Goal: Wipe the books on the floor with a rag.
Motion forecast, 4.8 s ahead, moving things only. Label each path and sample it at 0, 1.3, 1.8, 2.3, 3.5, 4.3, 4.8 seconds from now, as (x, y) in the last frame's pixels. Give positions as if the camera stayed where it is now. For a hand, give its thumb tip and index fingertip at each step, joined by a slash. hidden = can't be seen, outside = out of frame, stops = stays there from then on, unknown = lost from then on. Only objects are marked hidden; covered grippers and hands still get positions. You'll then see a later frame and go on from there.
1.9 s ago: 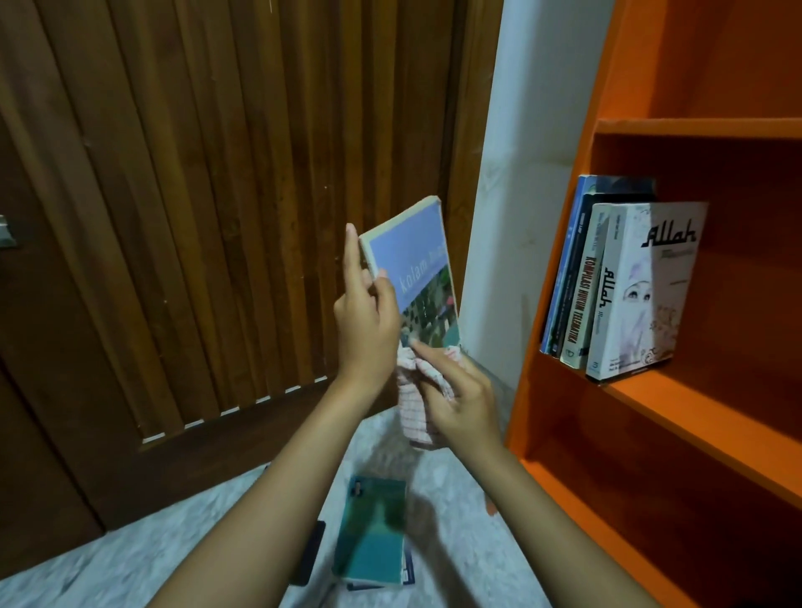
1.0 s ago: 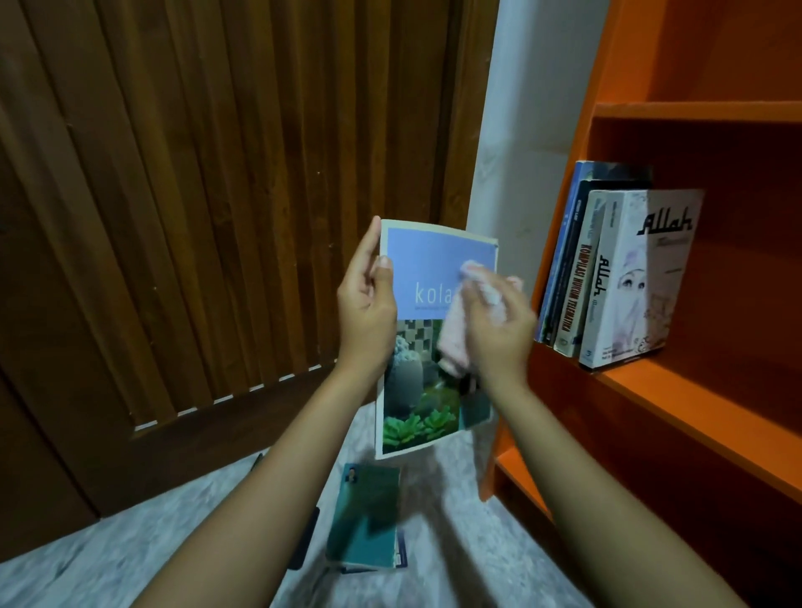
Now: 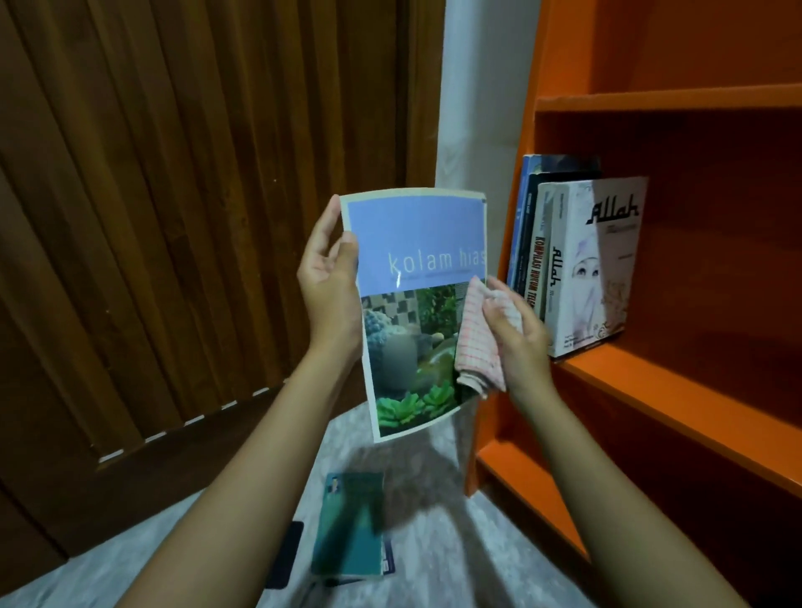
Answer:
pink checked rag: (482, 336) (624, 302) (652, 267) (439, 342) (374, 521) (376, 379) (356, 270)
lavender 'kolam hias' garden book: (419, 307) (588, 284) (596, 277) (605, 275) stops
teal 'Arbitrase Online' book: (350, 524) (350, 524) (350, 524) (350, 524) (344, 502) (325, 373) (361, 333)
left hand: (353, 235)/(337, 202) (581, 240)/(560, 193) (570, 229)/(555, 182) (393, 337)/(388, 321) (320, 515)/(323, 499) (298, 373)/(294, 348) (327, 314)/(322, 282)
right hand: (481, 304)/(482, 282) (632, 274)/(646, 257) (663, 236)/(670, 223) (431, 315)/(429, 309) (372, 496)/(373, 488) (379, 354)/(381, 342) (359, 237)/(362, 226)

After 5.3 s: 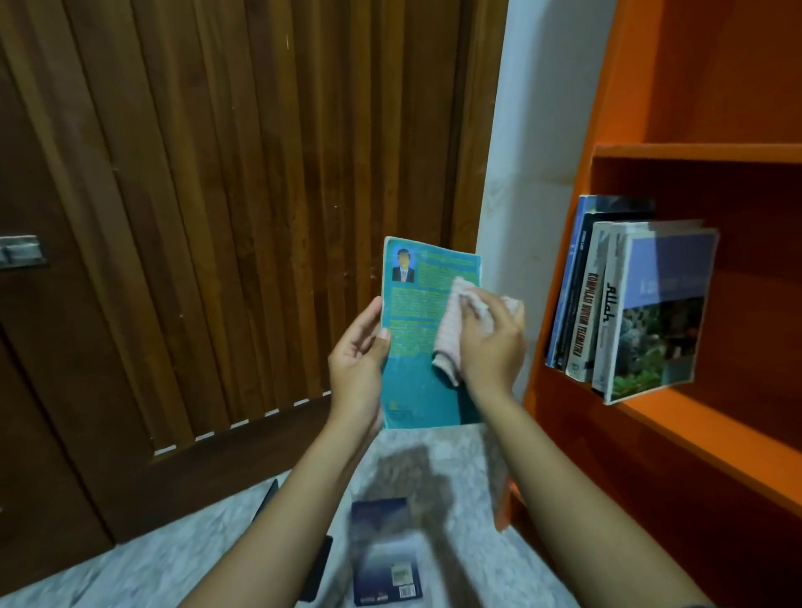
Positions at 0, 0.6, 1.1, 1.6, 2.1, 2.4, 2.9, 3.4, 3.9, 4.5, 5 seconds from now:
pink checked rag: (457, 328) (451, 378) (464, 390) (466, 392) (448, 410) (425, 423) (436, 379) (444, 326) (413, 401) (455, 413) (668, 350)
teal 'Arbitrase Online' book: (429, 335) (413, 326) (405, 327) (423, 327) (407, 342) (401, 349) (379, 372) (406, 376) (418, 360) (414, 357) (689, 298)
left hand: (387, 330)/(382, 299) (377, 331)/(366, 304) (366, 332)/(356, 303) (375, 323)/(372, 294) (426, 302)/(392, 260) (406, 305)/(373, 268) (336, 299)/(318, 268) (367, 297)/(358, 264) (358, 292)/(346, 266) (353, 287)/(341, 261) (612, 256)/(591, 211)
right hand: (467, 302)/(469, 290) (456, 360)/(458, 348) (465, 360)/(476, 331) (464, 362)/(479, 333) (441, 377)/(450, 344) (423, 405)/(432, 366) (443, 339)/(450, 317) (449, 292)/(454, 275) (414, 368)/(417, 350) (454, 372)/(464, 342) (675, 308)/(699, 276)

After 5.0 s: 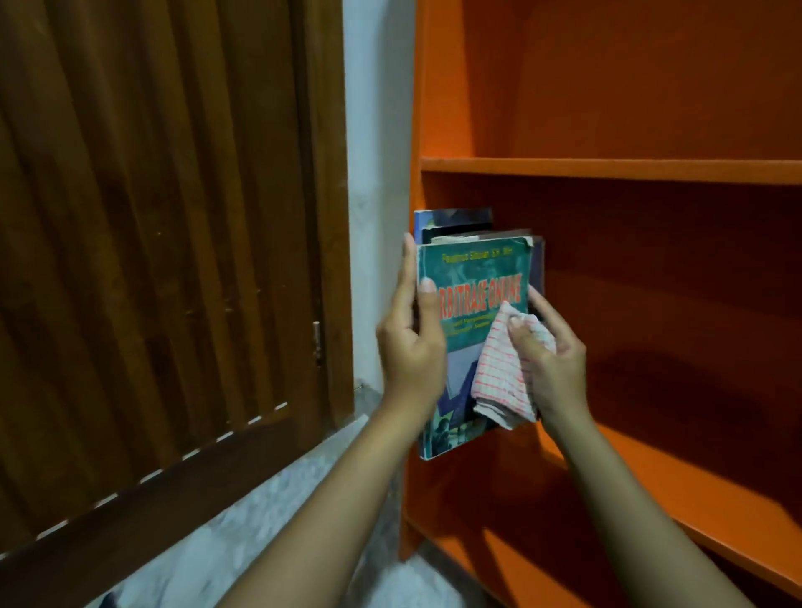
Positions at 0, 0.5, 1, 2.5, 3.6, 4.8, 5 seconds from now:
pink checked rag: (506, 366) (544, 357) (525, 366) (316, 572) outside (304, 474) (300, 466)
teal 'Arbitrase Online' book: (472, 338) (526, 317) (508, 328) hidden hidden (505, 337) (505, 337)
blue 'Sang Pemimpi' book: outside outside outside outside outside (252, 456) (245, 452)
left hand: (429, 281)/(401, 233) (529, 308)/(471, 266) (499, 317)/(465, 268) (229, 581)/(231, 587) outside (211, 450)/(196, 425) (207, 446)/(191, 423)
right hand: (507, 323)/(522, 288) (546, 324)/(558, 299) (524, 333)/(537, 312) (304, 544)/(301, 543) (280, 599)/(282, 588) (311, 430)/(325, 440) (306, 425)/(309, 432)

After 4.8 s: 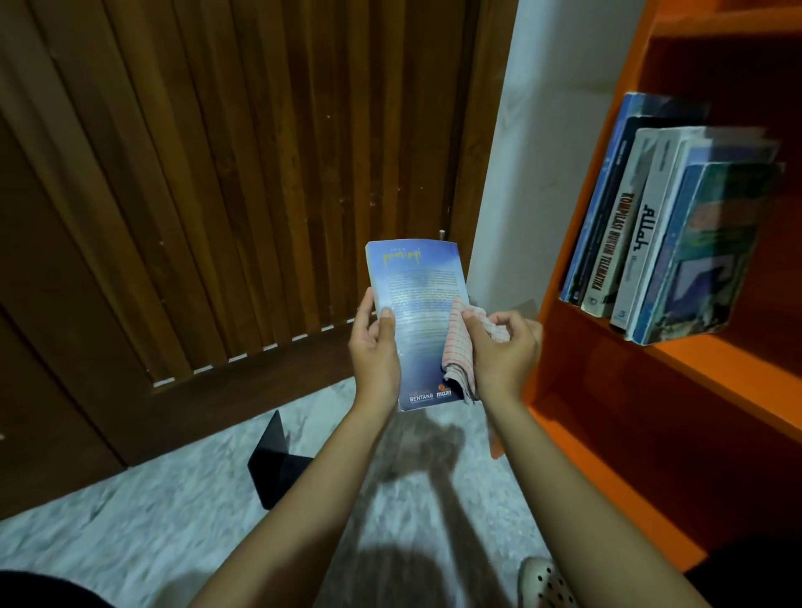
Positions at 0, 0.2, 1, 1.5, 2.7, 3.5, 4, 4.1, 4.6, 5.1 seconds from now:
pink checked rag: (461, 349) (457, 342) (459, 346) (435, 243) (484, 311) (476, 321) (444, 340) (455, 337) (482, 245) (454, 308)
blue 'Sang Pemimpi' book: (420, 323) (415, 318) (404, 298) (424, 303) (425, 266) (439, 274) (424, 258) (425, 284) (444, 303) (434, 297)
left hand: (390, 310)/(375, 289) (388, 306)/(371, 286) (372, 281)/(353, 259) (392, 285)/(381, 250) (376, 250)/(366, 217) (452, 238)/(419, 183) (405, 229)/(376, 184) (389, 223)/(362, 183) (395, 220)/(381, 177) (382, 232)/(370, 198)
right hand: (471, 313)/(485, 324) (468, 307)/(466, 315) (461, 320)/(460, 292) (434, 216)/(430, 189) (466, 272)/(489, 236) (467, 298)/(491, 247) (430, 315)/(440, 272) (451, 301)/(453, 272) (491, 205)/(494, 175) (453, 284)/(455, 246)

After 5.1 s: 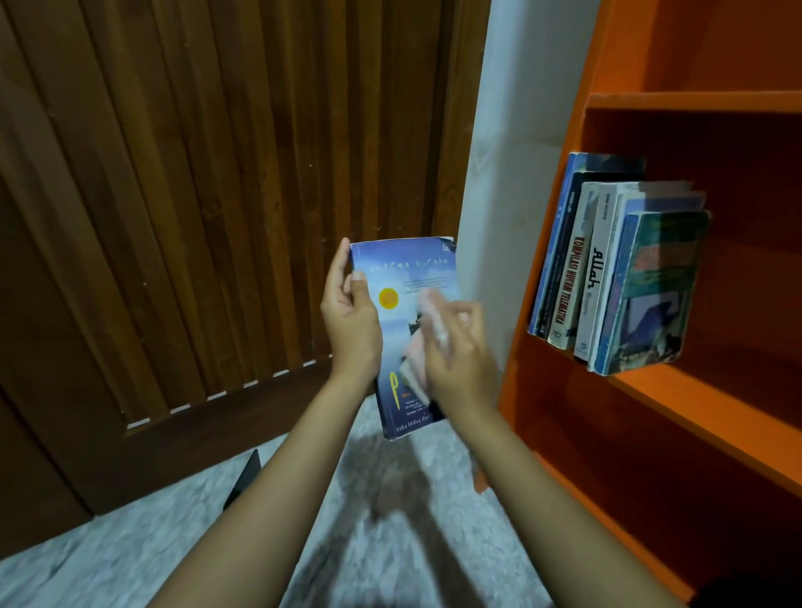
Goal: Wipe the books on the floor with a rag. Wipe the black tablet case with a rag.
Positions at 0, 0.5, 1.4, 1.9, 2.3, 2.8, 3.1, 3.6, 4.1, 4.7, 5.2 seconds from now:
pink checked rag: (424, 345) (422, 403) (697, 339) (681, 330) (672, 340) (684, 337) (675, 290) (409, 345) (342, 455) (364, 437) (415, 392)
blue 'Sang Pemimpi' book: (407, 333) (380, 323) (677, 288) (657, 294) (652, 297) (667, 296) (644, 301) stops
black tablet case: (244, 479) (244, 479) (244, 479) (244, 479) (244, 479) (244, 479) (244, 479) (244, 479) (266, 504) (303, 442) (356, 378)
left hand: (355, 275)/(344, 245) (315, 282)/(300, 260) (705, 261)/(650, 212) (663, 273)/(641, 214) (658, 275)/(636, 215) (645, 269)/(629, 206) (588, 246)/(572, 216) (339, 321)/(331, 308) (255, 456)/(248, 442) (278, 410)/(278, 385) (334, 326)/(340, 293)
right hand: (423, 322)/(424, 288) (421, 381)/(414, 350) (708, 302)/(719, 284) (694, 289)/(703, 277) (680, 307)/(689, 289) (695, 301)/(708, 280) (700, 247)/(710, 220) (403, 324)/(407, 308) (335, 434)/(331, 433) (354, 418)/(350, 411) (389, 361)/(391, 357)

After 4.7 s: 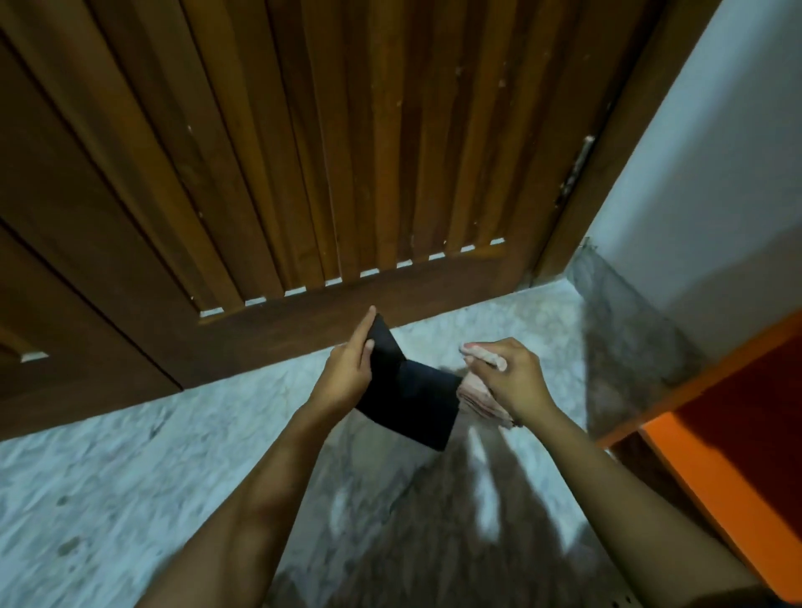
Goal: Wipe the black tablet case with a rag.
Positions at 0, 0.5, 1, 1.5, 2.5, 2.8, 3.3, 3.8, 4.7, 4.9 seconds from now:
pink checked rag: (481, 391) (605, 372) (597, 404) (541, 489) (568, 411) (597, 374) (608, 364) (618, 355) (584, 352) (582, 352)
black tablet case: (403, 390) (731, 524) hidden outside outside hidden hidden hidden hidden hidden
left hand: (371, 338)/(371, 302) (510, 253)/(538, 182) (585, 269)/(612, 196) (545, 307)/(567, 252) (491, 314)/(462, 257) (543, 321)/(510, 245) (573, 322)/(531, 245) (601, 325)/(571, 237) (613, 294)/(617, 193) (610, 294)/(616, 190)
right hand: (470, 363)/(464, 352) (573, 317)/(566, 303) (588, 377)/(592, 373) (525, 469)/(534, 462) (642, 379)/(619, 351) (667, 355)/(662, 325) (657, 324)/(651, 296) (677, 322)/(675, 285) (634, 279)/(648, 203) (620, 283)/(639, 200)

